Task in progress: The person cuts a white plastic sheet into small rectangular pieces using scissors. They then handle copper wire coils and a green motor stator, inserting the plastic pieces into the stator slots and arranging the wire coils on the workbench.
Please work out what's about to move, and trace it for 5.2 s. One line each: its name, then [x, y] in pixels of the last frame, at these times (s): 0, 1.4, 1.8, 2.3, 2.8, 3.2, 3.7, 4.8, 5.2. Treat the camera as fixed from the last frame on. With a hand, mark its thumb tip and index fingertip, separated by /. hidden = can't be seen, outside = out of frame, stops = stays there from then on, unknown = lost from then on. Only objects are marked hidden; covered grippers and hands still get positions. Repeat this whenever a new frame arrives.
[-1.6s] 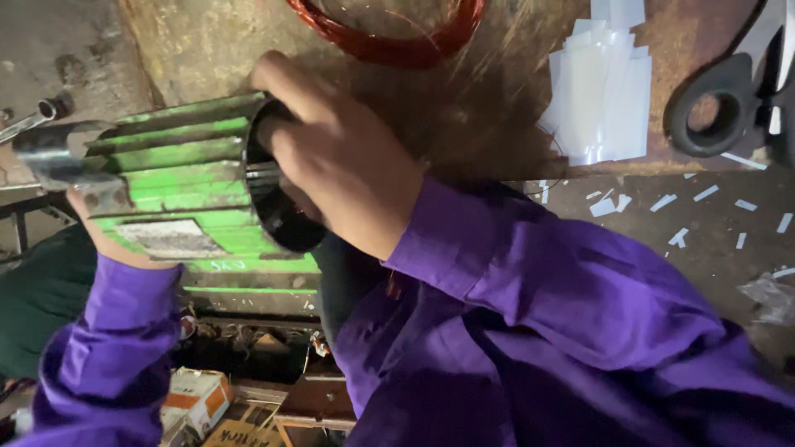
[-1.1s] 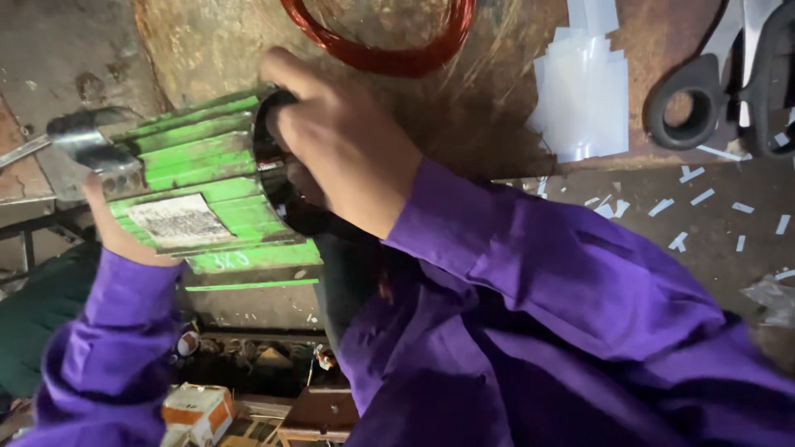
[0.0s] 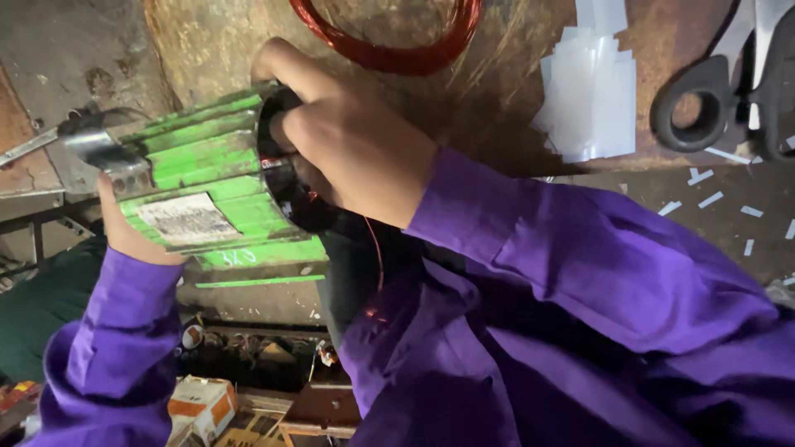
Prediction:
green motor stator: [214, 178] [217, 171] [180, 181] [126, 170] [126, 170] [126, 170] [126, 170] [126, 170] [161, 170]
small white plastic strip: hidden hidden hidden hidden [686, 107] [504, 295] [465, 352] hidden hidden
left hand: [100, 150]/[182, 121] [158, 169]/[187, 147] [95, 216]/[86, 163] [123, 374]/[88, 345] [407, 370]/[395, 363] [491, 305]/[496, 275] [452, 389]/[439, 370] [411, 377]/[385, 348] outside
right hand: [309, 149]/[331, 146] [300, 116]/[317, 126] [373, 110]/[376, 92] [623, 178]/[658, 143] [660, 147]/[704, 128] [519, 319]/[522, 286] [489, 332]/[488, 318] [457, 334]/[451, 315] [290, 140]/[297, 130]

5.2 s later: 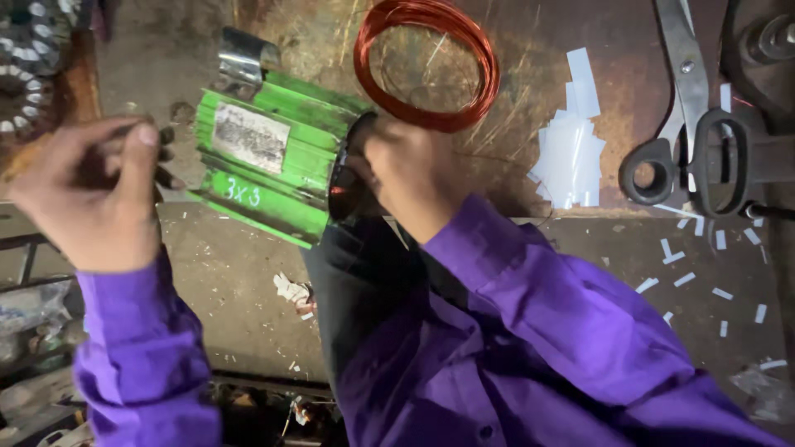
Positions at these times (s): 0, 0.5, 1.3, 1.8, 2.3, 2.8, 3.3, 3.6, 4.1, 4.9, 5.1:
green motor stator: [280, 155] [282, 153] [282, 148] [281, 155] [279, 157] [281, 157] [283, 152] [286, 148] [284, 140] [182, 145] [161, 147]
left hand: [142, 144]/[137, 136] [247, 129]/[251, 117] [245, 124]/[256, 104] [240, 106]/[255, 92] [254, 117]/[257, 100] [258, 120]/[258, 98] [254, 123]/[252, 91] [253, 116]/[251, 88] [194, 53]/[207, 49] [139, 209]/[90, 194] [233, 249]/[195, 240]
right hand: [366, 159]/[375, 152] [376, 171]/[379, 165] [372, 175]/[387, 144] [370, 170]/[374, 162] [364, 163]/[366, 164] [385, 173]/[374, 163] [371, 170]/[377, 157] [369, 163]/[379, 159] [365, 122]/[378, 87] [315, 211]/[283, 190] [316, 187]/[268, 171]

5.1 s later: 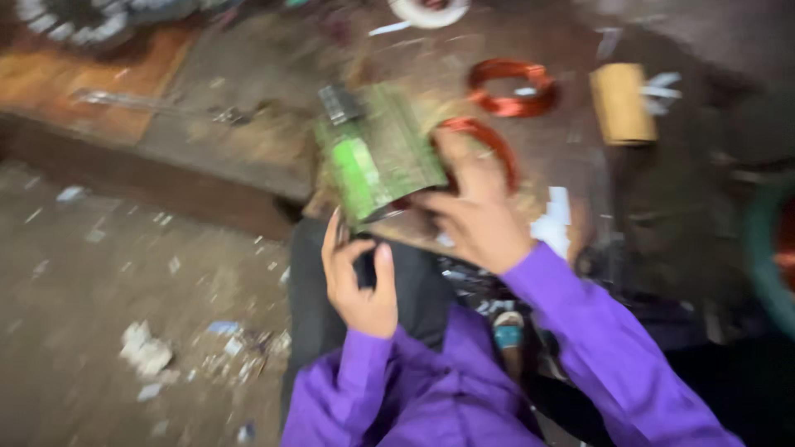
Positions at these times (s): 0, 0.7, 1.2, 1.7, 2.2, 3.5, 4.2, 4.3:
green motor stator: [379, 151] [470, 113] [420, 113] [412, 95] [398, 107] [408, 146] [412, 147] [402, 143]
right hand: [435, 225]/[418, 200] outside outside [481, 145]/[477, 127] [446, 163]/[442, 145] [438, 190]/[457, 165] [445, 183]/[463, 172] [448, 179]/[471, 162]

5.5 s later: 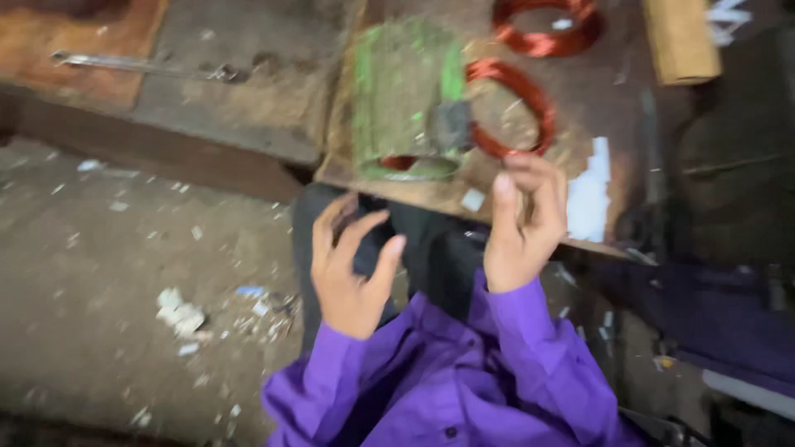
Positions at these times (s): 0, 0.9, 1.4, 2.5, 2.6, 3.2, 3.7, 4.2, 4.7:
green motor stator: [407, 99] [429, 68] [434, 52] [392, 90] [391, 89] [424, 65] [428, 56] [422, 87] [434, 74]
left hand: [392, 241]/[376, 212] [405, 148]/[402, 117] [413, 136]/[409, 101] [370, 161]/[364, 139] [370, 158]/[367, 132] [396, 138]/[396, 115] [388, 129]/[401, 108] [371, 152]/[384, 133] [397, 154]/[404, 123]
right hand: [487, 169]/[488, 157] [463, 195]/[482, 162] [741, 176]/[728, 139] [390, 169]/[396, 151] [393, 165]/[397, 150] [414, 144]/[424, 133] [420, 129]/[435, 117] [412, 155]/[412, 144] [423, 158]/[432, 139]

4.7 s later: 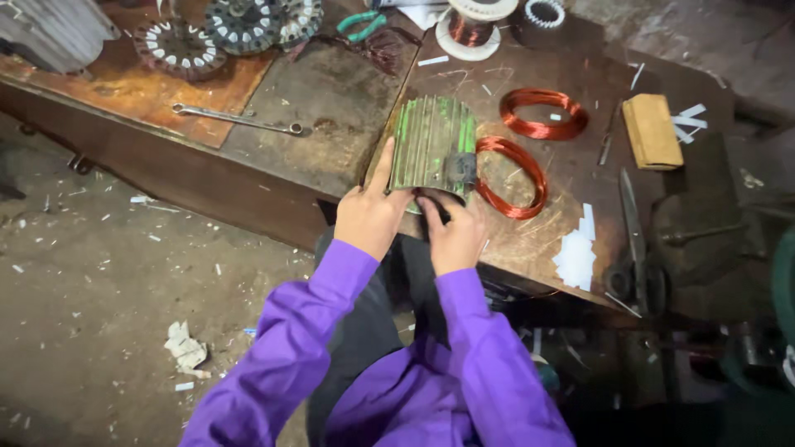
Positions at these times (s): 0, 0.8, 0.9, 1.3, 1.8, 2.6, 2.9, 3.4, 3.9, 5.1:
green motor stator: [432, 147] [389, 156] [387, 159] [401, 143] [388, 164] [397, 166] [392, 165] [390, 167] [397, 166] [377, 151]
left hand: [401, 196]/[408, 174] [355, 201]/[340, 167] [358, 201]/[343, 166] [339, 86]/[350, 75] [354, 114]/[349, 128] [358, 115]/[357, 137] [349, 112]/[348, 138] [352, 115]/[354, 140] [356, 118]/[359, 141] [333, 107]/[329, 114]
right hand: [420, 203]/[428, 191] [391, 206]/[426, 182] [391, 203]/[425, 181] [430, 229]/[441, 226] [405, 211]/[417, 206] [415, 208]/[427, 206] [419, 214]/[423, 211] [407, 211]/[420, 208] [423, 215]/[427, 214] [386, 202]/[399, 194]

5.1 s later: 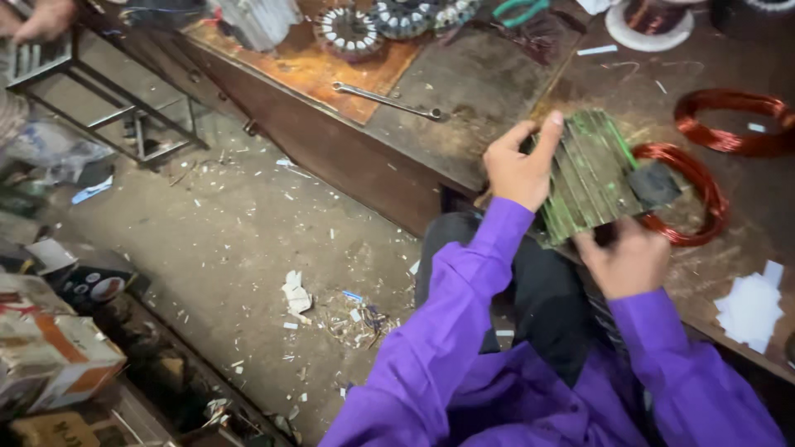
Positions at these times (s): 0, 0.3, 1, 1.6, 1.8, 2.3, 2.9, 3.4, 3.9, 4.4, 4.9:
green motor stator: [590, 174] [605, 185] [593, 196] [606, 201] [614, 207] [615, 202] [631, 211] [588, 212] [601, 202] [584, 206] [583, 199]
left hand: [556, 120]/[544, 126] [569, 124]/[562, 141] [565, 132]/[562, 161] [565, 139]/[558, 165] [560, 146]/[550, 176] [559, 153]/[563, 162] [589, 177]/[571, 150] [607, 271]/[540, 215] [622, 312]/[613, 293] [637, 247]/[646, 276] [641, 255]/[647, 253]
right hand: [582, 232]/[601, 226] [624, 325]/[629, 312] [610, 270]/[611, 253] [619, 280]/[626, 259] [607, 282]/[610, 260] [651, 281]/[645, 263] [666, 260]/[694, 231] [635, 267]/[672, 237] [625, 269]/[649, 274] [651, 255]/[655, 245] [668, 259]/[664, 267]

